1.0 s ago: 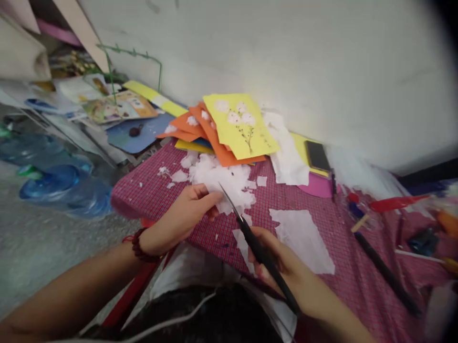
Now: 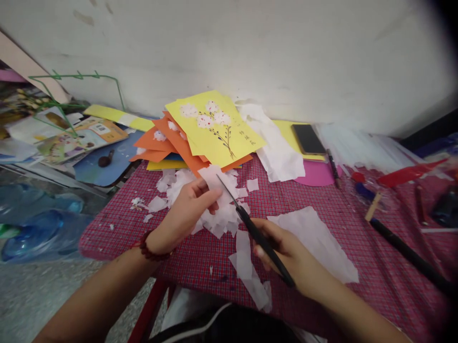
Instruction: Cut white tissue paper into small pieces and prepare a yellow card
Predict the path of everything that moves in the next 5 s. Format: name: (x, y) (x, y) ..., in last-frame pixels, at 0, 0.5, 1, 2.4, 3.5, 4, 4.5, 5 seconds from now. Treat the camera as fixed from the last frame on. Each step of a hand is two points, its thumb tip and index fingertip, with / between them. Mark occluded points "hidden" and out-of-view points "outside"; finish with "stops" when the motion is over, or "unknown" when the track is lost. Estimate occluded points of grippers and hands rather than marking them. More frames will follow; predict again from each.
black-handled scissors: (252, 227) (254, 226) (253, 224) (247, 226) (247, 226) (267, 204) (248, 225) (245, 224)
rectangular white tissue piece: (218, 183) (220, 190) (224, 192) (216, 190) (205, 183) (203, 173) (212, 183) (213, 193)
left hand: (221, 188)/(219, 192) (227, 188)/(223, 190) (229, 191)/(226, 195) (218, 186)/(210, 188) (207, 184)/(200, 171) (206, 182)/(197, 171) (213, 190)/(208, 175) (216, 196)/(214, 176)
right hand: (246, 247)/(238, 228) (268, 251)/(241, 231) (261, 247)/(249, 243) (252, 248)/(240, 237) (255, 252)/(241, 236) (285, 216)/(253, 226) (252, 252)/(242, 232) (256, 253)/(241, 238)

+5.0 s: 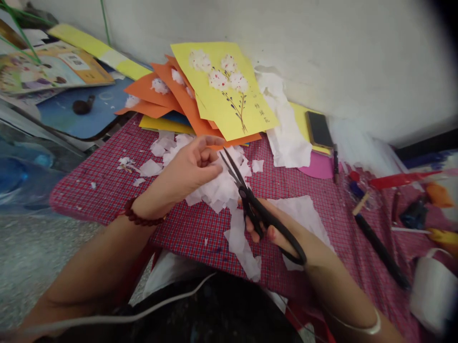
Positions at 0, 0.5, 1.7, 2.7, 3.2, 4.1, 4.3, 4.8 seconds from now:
black-handled scissors: (253, 202) (326, 183) (298, 188) (268, 195) (265, 193) (261, 199) (260, 199) (290, 188)
small white tissue strip: hidden hidden (244, 145) (240, 153) (241, 154) (236, 155) (236, 158) hidden
left hand: (225, 168)/(226, 145) (249, 172)/(239, 172) (239, 149)/(233, 156) (238, 154)/(231, 155) (239, 157)/(235, 158) (240, 157)/(234, 140) (239, 158)/(236, 142) (248, 212)/(236, 208)
right hand: (266, 231)/(244, 215) (366, 210)/(298, 194) (316, 215)/(280, 198) (283, 217)/(256, 207) (275, 212)/(252, 203) (267, 222)/(253, 215) (271, 221)/(252, 213) (311, 206)/(282, 212)

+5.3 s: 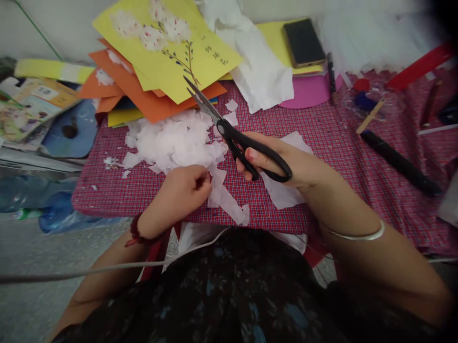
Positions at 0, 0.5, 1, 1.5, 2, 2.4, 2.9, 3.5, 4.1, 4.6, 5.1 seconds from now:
black-handled scissors: (233, 133) (233, 136) (228, 155) (229, 162) (229, 154) (229, 146) (225, 149) (223, 146) (234, 138) (234, 137) (227, 143)
short white tissue strip: (217, 186) (218, 180) (164, 125) (187, 125) (189, 123) (168, 119) (185, 113) hidden hidden hidden hidden
long white tissue strip: (231, 205) (231, 205) (231, 205) (231, 205) (231, 205) (231, 205) (231, 205) (231, 205) (234, 214) (226, 205) (204, 168)
left hand: (207, 181)/(206, 190) (215, 178)/(210, 184) (160, 126)/(158, 129) (180, 138)/(178, 142) (185, 137)/(179, 130) (164, 119)/(160, 121) (183, 121)/(182, 103) (175, 133)/(175, 115) (230, 227)/(240, 208) (232, 220)/(231, 213) (201, 169)/(203, 181)
right hand: (242, 151)/(237, 159) (241, 153)/(235, 156) (231, 178)/(218, 156) (224, 183)/(213, 162) (225, 172)/(215, 152) (228, 170)/(220, 153) (228, 169)/(223, 163) (228, 172)/(229, 167) (237, 153)/(242, 163) (235, 153)/(242, 163) (238, 162)/(234, 163)

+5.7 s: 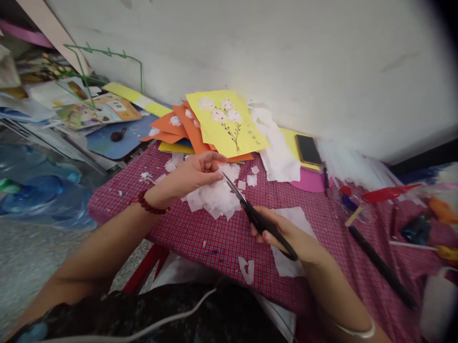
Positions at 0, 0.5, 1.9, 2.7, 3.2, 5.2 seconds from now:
black-handled scissors: (253, 213) (254, 208) (253, 209) (251, 208) (389, 183) (376, 189)
large white tissue sheet: (292, 240) (292, 240) (292, 240) (292, 240) (292, 240) (286, 230)
left hand: (225, 177)/(228, 164) (235, 183)/(236, 153) (223, 176)/(215, 179) (225, 184)/(231, 164) (216, 169)/(220, 165) (290, 219)/(288, 211)
right hand: (258, 234)/(246, 219) (264, 226)/(248, 219) (256, 229)/(247, 219) (266, 233)/(250, 226) (404, 195)/(353, 178) (369, 179)/(353, 186)

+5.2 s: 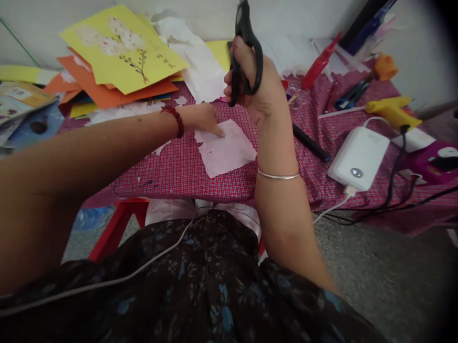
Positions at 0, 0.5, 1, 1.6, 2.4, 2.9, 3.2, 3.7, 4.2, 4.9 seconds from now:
black-handled scissors: (245, 43) (252, 9) (201, 207) (224, 268) (202, 247) (195, 239) (187, 229) (184, 224) (185, 222) (160, 201)
large white tissue sheet: (225, 149) (213, 142) (166, 203) (180, 195) (183, 199) (173, 199) (172, 201) (164, 201) (163, 201) (136, 191)
left hand: (223, 135)/(215, 127) (198, 138)/(200, 140) (168, 204)/(166, 203) (182, 224)/(183, 225) (186, 232)/(195, 219) (170, 210)/(175, 209) (173, 215)/(176, 214) (166, 202)/(168, 212) (163, 201)/(170, 209) (113, 179)/(113, 181)
right hand: (228, 31)/(228, 54) (233, 2)/(231, 34) (215, 265)/(196, 208) (223, 300)/(220, 265) (193, 274)/(203, 243) (193, 267)/(196, 243) (183, 251)/(188, 236) (180, 245)/(186, 236) (182, 235)/(184, 232) (161, 209)/(161, 212)

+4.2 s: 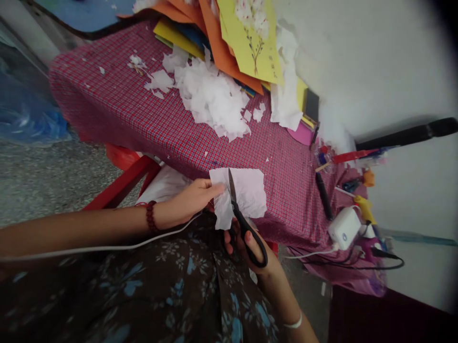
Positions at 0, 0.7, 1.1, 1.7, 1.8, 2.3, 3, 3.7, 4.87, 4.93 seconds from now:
black-handled scissors: (240, 217) (246, 193) (232, 156) (235, 134) (236, 133) (234, 122) (239, 121) (241, 116) (263, 123) (268, 128)
large white tissue sheet: (240, 192) (257, 181) stops
ragged white tissue strip: hidden (207, 147) (188, 121) (193, 103) (192, 104) (193, 88) (202, 88) (208, 56) (205, 64) hidden
left hand: (229, 189)/(230, 199) (221, 150)/(214, 150) (199, 124)/(197, 123) (201, 107)/(203, 106) (201, 105)/(201, 106) (203, 88)/(199, 86) (215, 91)/(213, 90) (202, 66)/(196, 58) (208, 74)/(212, 65) (210, 81)/(216, 76)
right hand: (246, 231)/(224, 222) (263, 206)/(228, 199) (244, 169)/(227, 184) (241, 137)/(230, 157) (242, 135)/(230, 153) (241, 128)/(228, 148) (243, 124)/(230, 140) (249, 121)/(232, 139) (277, 130)/(248, 141) (282, 136)/(253, 143)

